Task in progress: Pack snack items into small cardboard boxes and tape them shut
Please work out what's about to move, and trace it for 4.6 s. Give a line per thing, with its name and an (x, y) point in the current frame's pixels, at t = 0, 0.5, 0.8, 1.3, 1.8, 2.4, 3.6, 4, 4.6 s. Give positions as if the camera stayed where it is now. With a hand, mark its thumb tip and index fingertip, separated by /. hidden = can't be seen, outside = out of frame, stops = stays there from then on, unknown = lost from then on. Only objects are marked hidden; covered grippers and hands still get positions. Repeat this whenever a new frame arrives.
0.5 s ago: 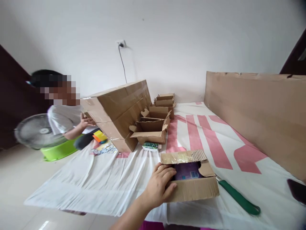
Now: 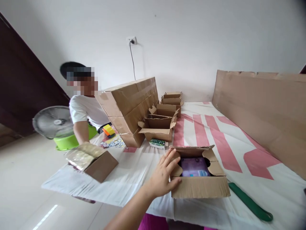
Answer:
small cardboard box: (198, 174) (196, 171) (192, 172) (197, 173) (199, 170) (167, 162) (163, 160) stops
purple tissue pack: (194, 167) (194, 167) (194, 167) (194, 167) (192, 168) (191, 153) hidden (213, 112) (212, 151)
left hand: (180, 178)/(181, 160) (180, 172)/(178, 158) (170, 167)/(171, 157) (168, 177)/(168, 157) (181, 190)/(169, 153) (149, 173)/(138, 147) unknown

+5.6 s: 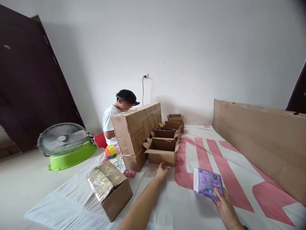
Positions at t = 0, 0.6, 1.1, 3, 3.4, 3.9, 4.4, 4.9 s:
purple tissue pack: (208, 184) (194, 197) (163, 166) (157, 163) stops
small cardboard box with shiny tape: (110, 189) (110, 189) (110, 189) (197, 207) (183, 199) (184, 197) (186, 200) (188, 199)
green utility knife: outside outside outside outside outside (198, 186) (182, 187) (200, 193)
right hand: (215, 188)/(214, 186) (200, 203)/(199, 189) (201, 199)/(201, 190) (234, 204)/(233, 202) outside/(251, 222) (219, 195)/(210, 181) (201, 192)/(190, 188) (224, 199)/(209, 195)

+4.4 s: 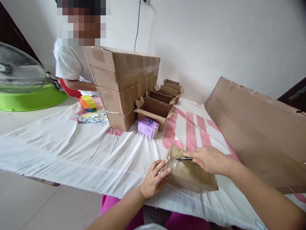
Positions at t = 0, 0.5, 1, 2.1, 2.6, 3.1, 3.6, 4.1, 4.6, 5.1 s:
small cardboard box with shiny tape: (190, 170) (191, 169) (192, 170) (192, 173) stops
green utility knife: (189, 159) (206, 165) (227, 173) (207, 167) (213, 165) (209, 167) (210, 171) (226, 182) (205, 167) (205, 166)
left hand: (164, 175)/(170, 170) (163, 175)/(171, 170) (163, 175)/(169, 169) (163, 175)/(167, 165) stops
right hand: (194, 160)/(183, 155) (213, 168)/(199, 163) (229, 176)/(215, 167) (206, 168)/(195, 164) (212, 165)/(201, 158) (211, 167)/(199, 164) (214, 171)/(203, 167) (226, 184)/(212, 173) (206, 170)/(195, 162) (208, 170)/(195, 164)

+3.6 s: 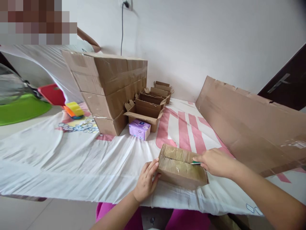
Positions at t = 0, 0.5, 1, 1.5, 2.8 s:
green utility knife: (198, 163) (211, 171) (192, 160) (193, 160) (215, 188)
right hand: (203, 163)/(193, 161) (213, 173)/(201, 165) (195, 163)/(185, 157) (197, 163)/(185, 159) (215, 178)/(210, 173)

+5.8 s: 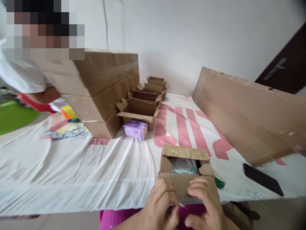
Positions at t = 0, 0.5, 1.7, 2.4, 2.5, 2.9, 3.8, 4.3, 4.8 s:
small cardboard box with shiny tape: (186, 170) (186, 170) (189, 172) (189, 169) (189, 170) (189, 172) (160, 149) stops
pink wet wipes pack: (184, 167) (184, 167) (184, 167) (178, 165) (179, 165) (187, 159) (193, 181) (198, 181) (202, 114)
left hand: (174, 204)/(179, 206) (157, 178)/(156, 171) (169, 166)/(171, 163) (179, 178)/(174, 147) (178, 178)/(174, 146) (174, 181)/(168, 139) (177, 201)/(184, 185) (187, 193)/(185, 174) (202, 118)/(195, 108)
right hand: (190, 221)/(189, 196) (260, 176)/(260, 184) (187, 171)/(180, 169) (188, 172)/(177, 159) (185, 172)/(180, 161) (188, 162)/(178, 144) (201, 191)/(195, 164) (209, 184)/(204, 176) (214, 117)/(202, 113)

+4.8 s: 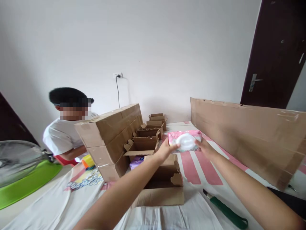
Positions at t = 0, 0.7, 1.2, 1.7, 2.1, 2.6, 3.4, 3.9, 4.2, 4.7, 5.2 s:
pink wet wipes pack: (185, 141) (213, 210) outside (173, 225) stops
left hand: (182, 145)/(180, 137) outside/(188, 197) unknown
right hand: (194, 141)/(189, 139) (226, 229)/(209, 189) outside/(184, 210) unknown

